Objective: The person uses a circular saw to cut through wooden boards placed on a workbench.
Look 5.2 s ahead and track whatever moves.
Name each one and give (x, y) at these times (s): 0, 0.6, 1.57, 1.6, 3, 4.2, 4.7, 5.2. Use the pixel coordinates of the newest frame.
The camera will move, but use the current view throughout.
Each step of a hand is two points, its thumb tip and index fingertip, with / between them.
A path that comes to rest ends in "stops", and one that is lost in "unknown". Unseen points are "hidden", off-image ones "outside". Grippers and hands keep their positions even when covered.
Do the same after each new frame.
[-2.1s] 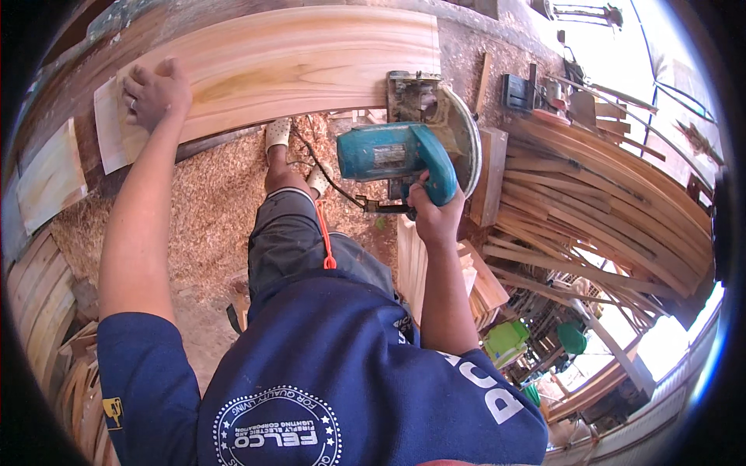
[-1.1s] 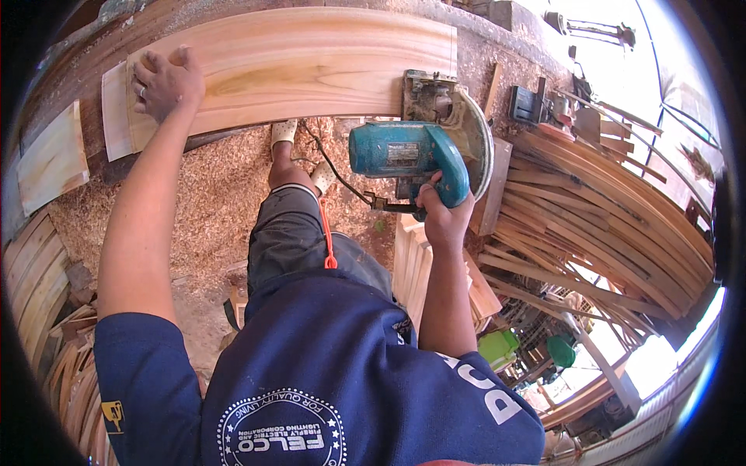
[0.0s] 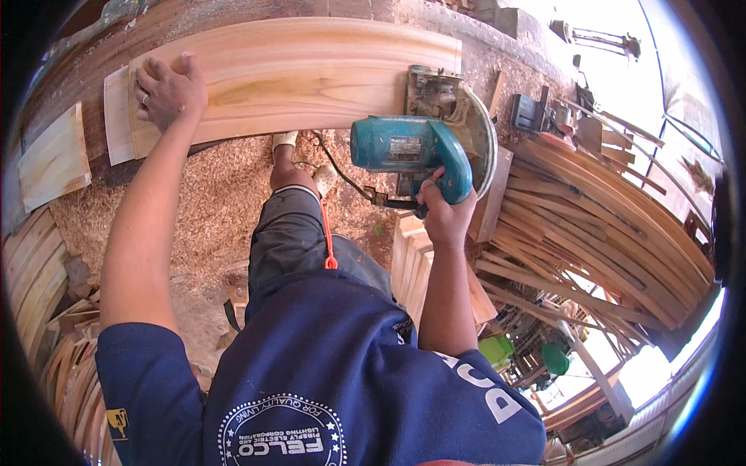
teal circular saw: (431, 139) (433, 139) (434, 139) (434, 140) (438, 137) (443, 137) (444, 133) (461, 227)
long yellowish wooden board: (294, 75) (294, 85) hidden hidden (287, 120) (282, 132) (279, 141) (242, 159)
right hand: (428, 183)/(434, 176) (431, 180)/(436, 175) (431, 177)/(437, 172) (430, 177)/(436, 172) (436, 175)/(442, 165) (444, 172)/(448, 162) (445, 166)/(448, 149) (467, 268)/(473, 246)

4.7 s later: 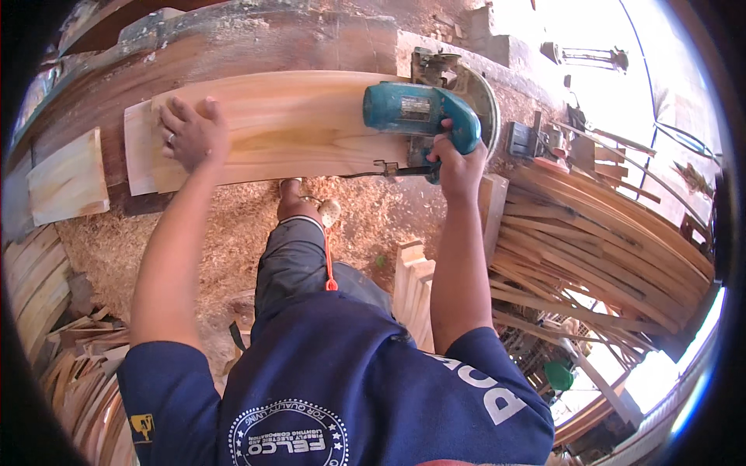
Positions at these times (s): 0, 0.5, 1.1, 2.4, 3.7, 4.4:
teal circular saw: (437, 112) (456, 176) (466, 299) (478, 282) (469, 187) (469, 186)
long yellowish wooden board: (303, 126) (279, 124) (315, 140) (342, 112) (340, 101) (338, 102)
left hand: (209, 101)/(171, 98) (187, 96)/(156, 82) (188, 172)/(159, 152) (432, 145)/(452, 162) (216, 105)/(185, 97) (218, 105)/(187, 97)
right hand: (439, 137)/(441, 125) (464, 212)/(468, 195) (471, 303)/(473, 292) (483, 289)/(484, 280) (468, 218)/(472, 212) (467, 217)/(471, 212)

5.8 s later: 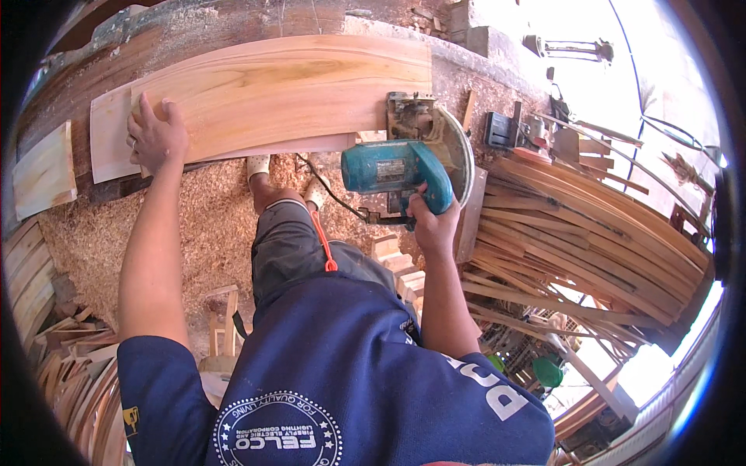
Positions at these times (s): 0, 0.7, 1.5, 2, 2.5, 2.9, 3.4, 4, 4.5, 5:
teal circular saw: (415, 161) (412, 150) (412, 138) (412, 131) (412, 122) (412, 114) (413, 112) (413, 103) (412, 97) (413, 90)
right hand: (415, 195)/(419, 190) (413, 184)/(416, 180) (413, 173)/(417, 170) (415, 169)/(419, 161) unknown

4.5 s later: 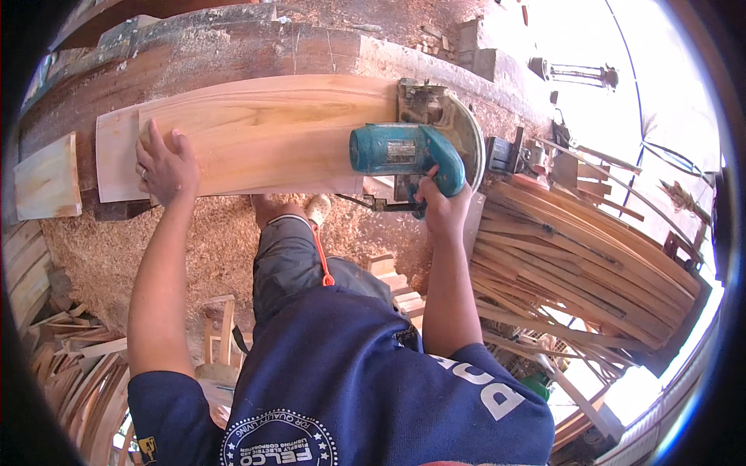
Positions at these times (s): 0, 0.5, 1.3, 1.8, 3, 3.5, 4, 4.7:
teal circular saw: (423, 146) (425, 139) (423, 129) (423, 122) (413, 289) (382, 330) (423, 302) (448, 278)
long yellowish wooden board: (290, 132) (290, 133) (288, 134) (288, 136) (301, 124) (299, 127) (255, 158) (58, 177)
left hand: (177, 132)/(151, 120) (176, 133)/(150, 122) (175, 135)/(150, 124) (177, 135)/(150, 123) (348, 140)/(337, 126) (382, 141)/(379, 147) (334, 192)/(330, 171) (78, 203)/(79, 188)
right hand: (426, 179)/(429, 174) (425, 166)/(429, 159) (423, 156)/(428, 153) (424, 151)/(430, 148) (410, 301)/(413, 291) (378, 339)/(381, 335) (409, 311)/(412, 308) (438, 286)/(437, 275)

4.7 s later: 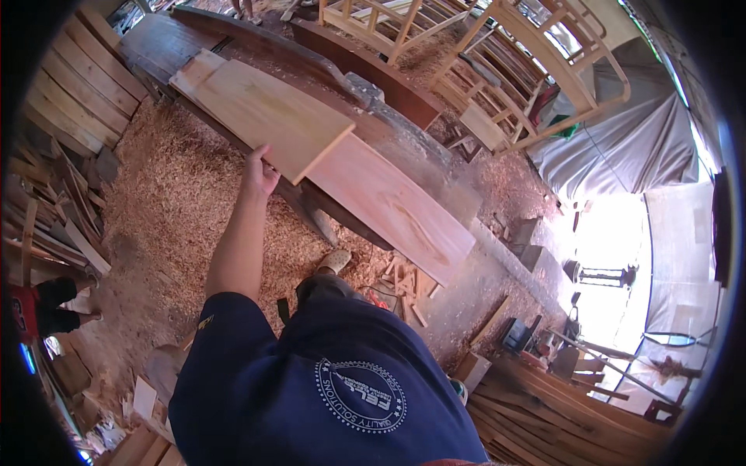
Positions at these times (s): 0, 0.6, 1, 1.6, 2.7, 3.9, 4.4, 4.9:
teal circular saw: (458, 390) (434, 390) (403, 391) (452, 353) (458, 316) (458, 314) stops
long yellowish wooden board: (268, 114) (238, 93) (246, 103) stops
long pinkish wooden board: (390, 207) (390, 207) (420, 209) (453, 233) (452, 236) (448, 233) stops
left hand: (272, 146)/(276, 140) (247, 110)/(232, 104) (327, 166)/(310, 154) (369, 175)/(361, 152) (390, 176)/(377, 158) stops
right hand: (448, 393)/(450, 386) (418, 386)/(423, 378) (407, 394)/(408, 393) (446, 365)/(449, 362) (450, 334)/(452, 333) stops

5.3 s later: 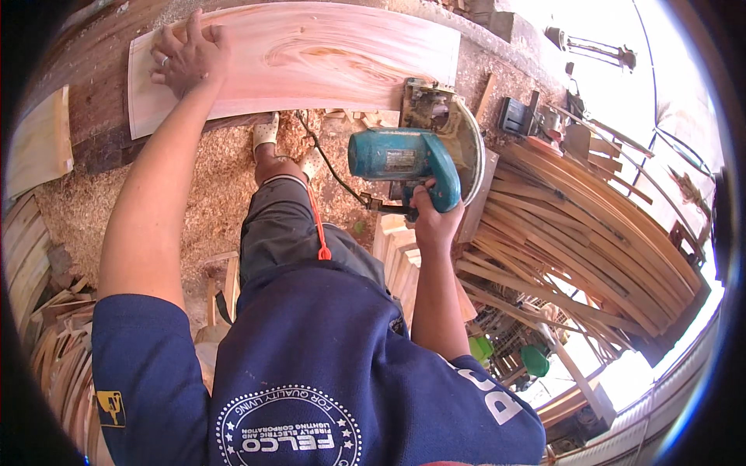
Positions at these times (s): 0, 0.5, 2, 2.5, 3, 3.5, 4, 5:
teal circular saw: (423, 149) (424, 145) (426, 131) (427, 124) (426, 120) (427, 111) (427, 105) (426, 97)
long pinkish wooden board: (296, 57) (295, 59) (294, 63) (294, 67) (293, 70) (291, 72) stops
left hand: (214, 27)/(194, 9) (213, 30)/(195, 13) (213, 35)/(195, 16) (210, 40)/(194, 22) (209, 44)/(192, 27) (210, 46)/(192, 28) (211, 49)/(192, 27) (209, 52)/(190, 32)
right hand: (417, 189)/(426, 184) (419, 185)/(425, 182) (422, 172)/(429, 168) (422, 164)/(429, 162) (422, 157)/(428, 157) (423, 150)/(430, 149) (424, 148)/(431, 142) (425, 136)/(431, 134)

